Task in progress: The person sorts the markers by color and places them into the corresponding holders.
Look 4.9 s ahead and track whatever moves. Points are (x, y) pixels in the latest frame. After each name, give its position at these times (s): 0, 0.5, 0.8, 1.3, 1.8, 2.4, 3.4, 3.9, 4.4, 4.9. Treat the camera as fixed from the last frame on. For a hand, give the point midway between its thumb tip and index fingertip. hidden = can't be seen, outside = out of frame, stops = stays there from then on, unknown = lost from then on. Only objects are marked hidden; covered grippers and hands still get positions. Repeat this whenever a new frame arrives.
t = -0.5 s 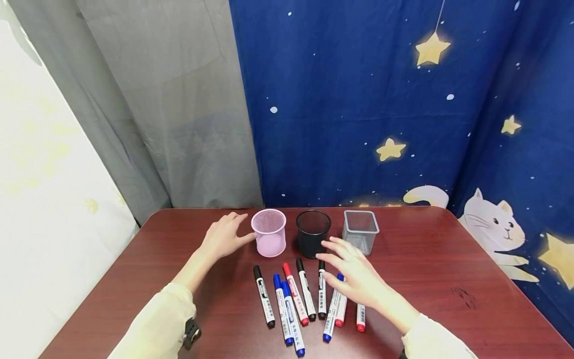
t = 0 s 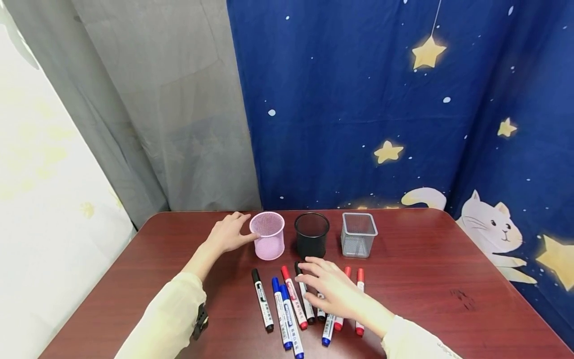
red-capped white marker: (294, 297) (294, 297) (294, 297) (293, 297) (292, 299) (293, 300) (285, 291) (284, 254) (280, 234) (276, 217)
right hand: (295, 289) (288, 301) (289, 302) (288, 306) (288, 307) (286, 308) (279, 291) (276, 253) (271, 230) (267, 213)

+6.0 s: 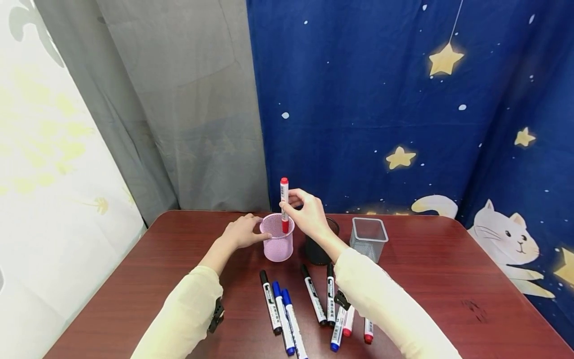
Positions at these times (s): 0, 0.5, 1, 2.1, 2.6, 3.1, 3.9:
red-capped white marker: (285, 205) (283, 205) (281, 208) (274, 233) stops
right hand: (277, 199) (274, 199) (273, 202) (279, 208) (285, 218) (294, 230) (314, 257)

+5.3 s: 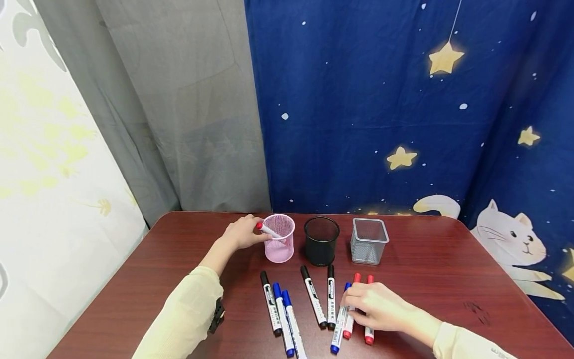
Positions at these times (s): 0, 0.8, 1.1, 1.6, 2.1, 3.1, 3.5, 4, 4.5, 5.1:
red-capped white marker: (352, 306) (353, 306) (352, 307) (352, 308) (345, 304) (335, 297) (328, 291) (315, 273) (303, 254) (293, 233)
right hand: (342, 311) (348, 319) (347, 320) (348, 321) (339, 310) (326, 299) (319, 288) (307, 270) (297, 247) (285, 225)

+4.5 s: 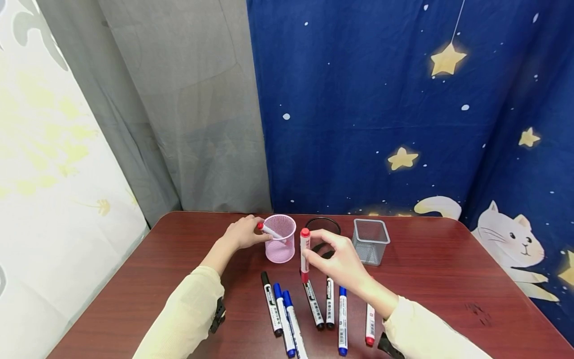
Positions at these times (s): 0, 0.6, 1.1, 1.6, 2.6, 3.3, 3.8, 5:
red-capped white marker: (305, 255) (295, 234) (286, 227) (286, 218) (282, 208) (283, 212) (276, 234) (276, 234)
right hand: (298, 247) (287, 226) (278, 217) (278, 207) (274, 197) (275, 201) (278, 202) (288, 228)

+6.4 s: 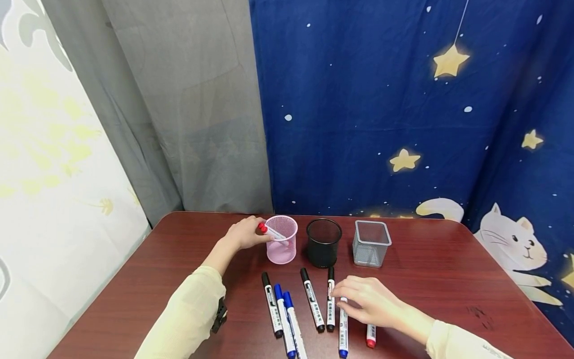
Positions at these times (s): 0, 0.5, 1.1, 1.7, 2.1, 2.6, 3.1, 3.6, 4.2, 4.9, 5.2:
red-capped white marker: (371, 329) (371, 329) (370, 311) (369, 311) (370, 312) (369, 312) (367, 312) (363, 320) (352, 328) (333, 318) (323, 308)
right hand: (330, 302) (353, 314) (364, 323) (361, 323) (363, 324) (362, 323) (359, 322) (354, 326) (344, 328) (326, 315) (319, 301)

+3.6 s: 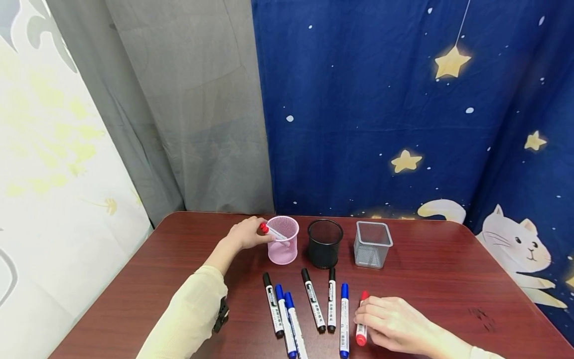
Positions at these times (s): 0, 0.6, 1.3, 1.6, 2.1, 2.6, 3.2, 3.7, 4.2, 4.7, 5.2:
red-capped white marker: (362, 318) (351, 325) (334, 311) (326, 304) (313, 269) (302, 246) (296, 225) (292, 215) (288, 208) (285, 204) (284, 210)
right hand: (355, 327) (344, 329) (326, 315) (320, 301) (310, 264) (300, 240) (292, 218) (289, 209) (285, 202) (281, 198) (279, 204)

